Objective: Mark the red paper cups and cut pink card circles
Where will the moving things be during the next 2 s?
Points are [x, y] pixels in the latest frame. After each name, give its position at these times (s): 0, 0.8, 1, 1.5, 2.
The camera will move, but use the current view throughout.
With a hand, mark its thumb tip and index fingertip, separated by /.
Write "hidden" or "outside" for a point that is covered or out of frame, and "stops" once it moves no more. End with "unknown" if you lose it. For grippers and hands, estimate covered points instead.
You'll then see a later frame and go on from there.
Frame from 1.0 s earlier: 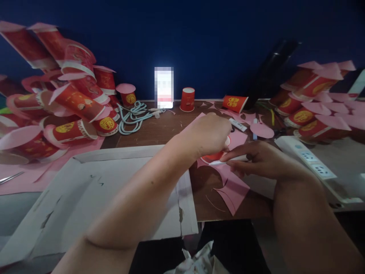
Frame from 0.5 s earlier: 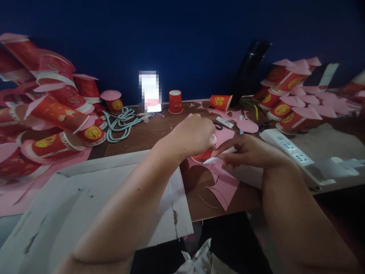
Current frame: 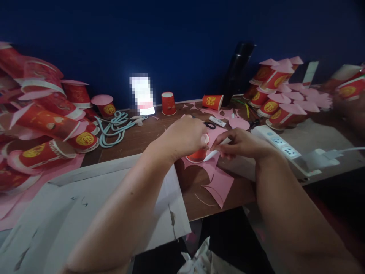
white pen: [217, 150] [219, 139] [219, 137] [217, 133] [212, 129]
right hand: [215, 149]/[213, 149] [216, 137]/[218, 137] [216, 134]/[219, 134] [214, 130]/[219, 131] [209, 126]/[215, 133]

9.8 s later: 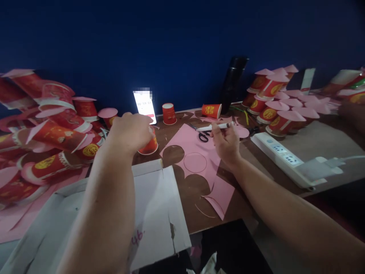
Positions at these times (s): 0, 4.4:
red paper cup: [147, 142] [139, 136]
white pen: [213, 127] [227, 128]
black-handled scissors: [201, 135] [203, 126]
left hand: [154, 133]/[151, 129] [172, 140]/[168, 139]
right hand: [215, 124]/[214, 126] [205, 125]/[201, 126]

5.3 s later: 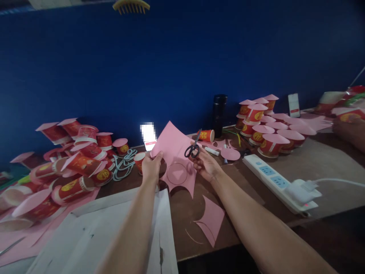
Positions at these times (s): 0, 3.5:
large pink card sheet: [176, 156] [148, 152]
black-handled scissors: [194, 148] [176, 170]
left hand: [162, 153]/[160, 154] [146, 154]/[159, 158]
right hand: [193, 151]/[193, 145] [168, 172]/[172, 171]

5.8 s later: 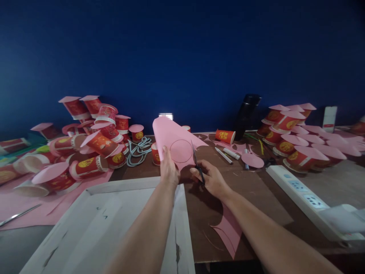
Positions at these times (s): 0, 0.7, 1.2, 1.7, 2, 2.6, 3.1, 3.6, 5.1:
left hand: [166, 144]/[173, 146] [180, 147]/[180, 147] [185, 149]/[183, 149] [185, 149]/[182, 150] [184, 149]/[182, 149] [183, 148]/[181, 147] [181, 148]/[179, 144] stops

